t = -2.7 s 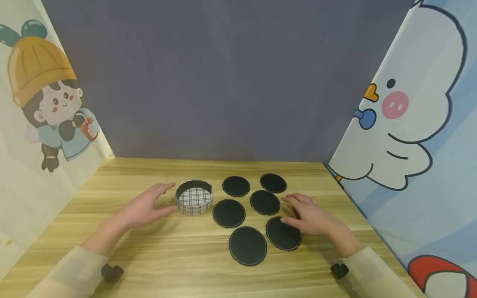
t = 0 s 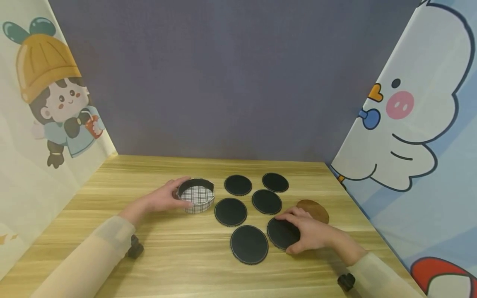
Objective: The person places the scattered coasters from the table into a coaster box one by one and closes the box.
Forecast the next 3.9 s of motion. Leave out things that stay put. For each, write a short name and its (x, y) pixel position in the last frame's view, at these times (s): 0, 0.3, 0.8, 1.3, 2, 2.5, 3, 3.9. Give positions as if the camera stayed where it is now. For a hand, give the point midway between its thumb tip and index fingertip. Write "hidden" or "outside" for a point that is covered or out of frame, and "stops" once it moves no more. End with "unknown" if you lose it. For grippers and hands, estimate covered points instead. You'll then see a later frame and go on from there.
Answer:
black round coaster: (284, 233) (282, 226) (272, 211) (250, 200) (226, 189) (207, 187) (194, 190) (194, 191)
right hand: (284, 236) (282, 229) (270, 213) (248, 202) (224, 190) (205, 187) (194, 191) (194, 192)

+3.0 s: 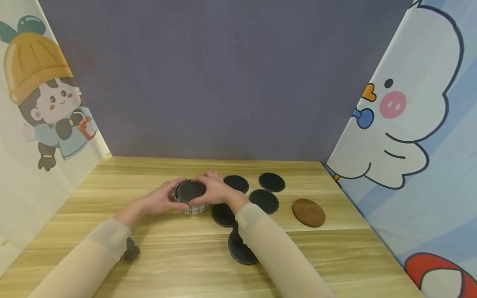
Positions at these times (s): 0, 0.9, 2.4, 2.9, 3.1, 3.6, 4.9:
right hand: (190, 192) (190, 193) (251, 226) (259, 237) (259, 241) (250, 252) (244, 258)

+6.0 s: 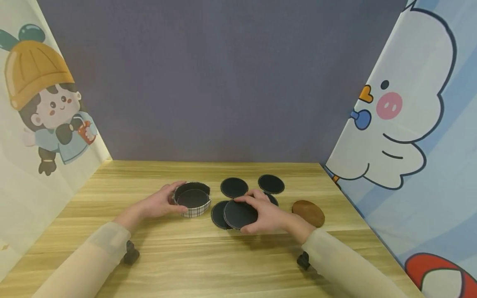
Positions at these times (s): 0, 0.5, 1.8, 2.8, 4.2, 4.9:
black round coaster: (241, 214) (230, 203) (196, 194) (190, 194) (192, 198) (192, 198)
right hand: (239, 216) (230, 203) (196, 193) (191, 194) (214, 195) (238, 212)

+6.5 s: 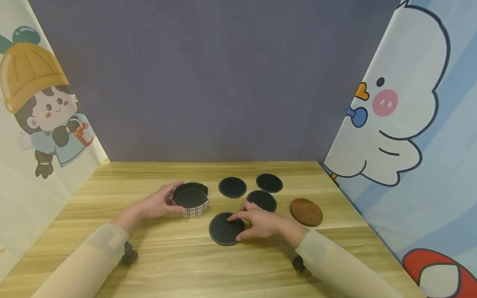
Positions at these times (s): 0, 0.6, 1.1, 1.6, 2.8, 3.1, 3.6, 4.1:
black round coaster: (227, 228) (225, 230) (224, 230) (224, 231) (231, 211) (228, 201) (212, 192) (196, 192)
right hand: (233, 233) (231, 231) (223, 231) (224, 232) (231, 212) (228, 201) (212, 192) (197, 191)

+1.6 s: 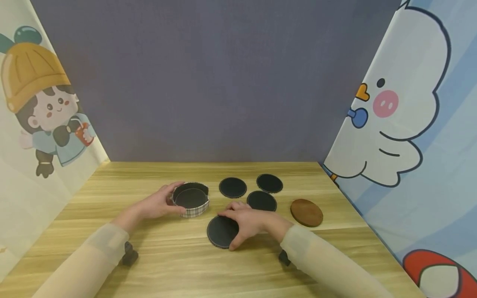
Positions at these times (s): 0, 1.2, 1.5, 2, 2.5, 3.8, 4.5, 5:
black round coaster: (224, 231) (231, 212) (228, 201) (212, 192) (196, 192) (189, 195) stops
right hand: (224, 232) (231, 212) (228, 201) (212, 192) (197, 191) (188, 196) (222, 193) (259, 196)

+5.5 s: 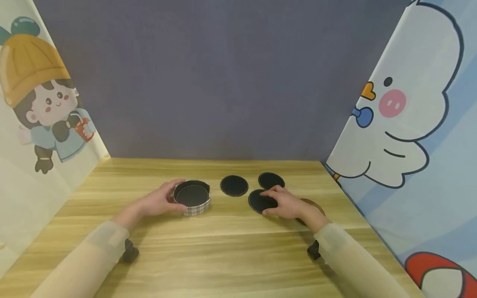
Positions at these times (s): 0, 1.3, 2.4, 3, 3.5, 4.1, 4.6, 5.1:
black round coaster: (263, 202) (258, 219) (253, 227) (252, 226) (250, 223) (242, 210) (230, 203) (226, 197)
right hand: (264, 204) (260, 224) (254, 228) (251, 229) (249, 226) (241, 212) (228, 205) (226, 199)

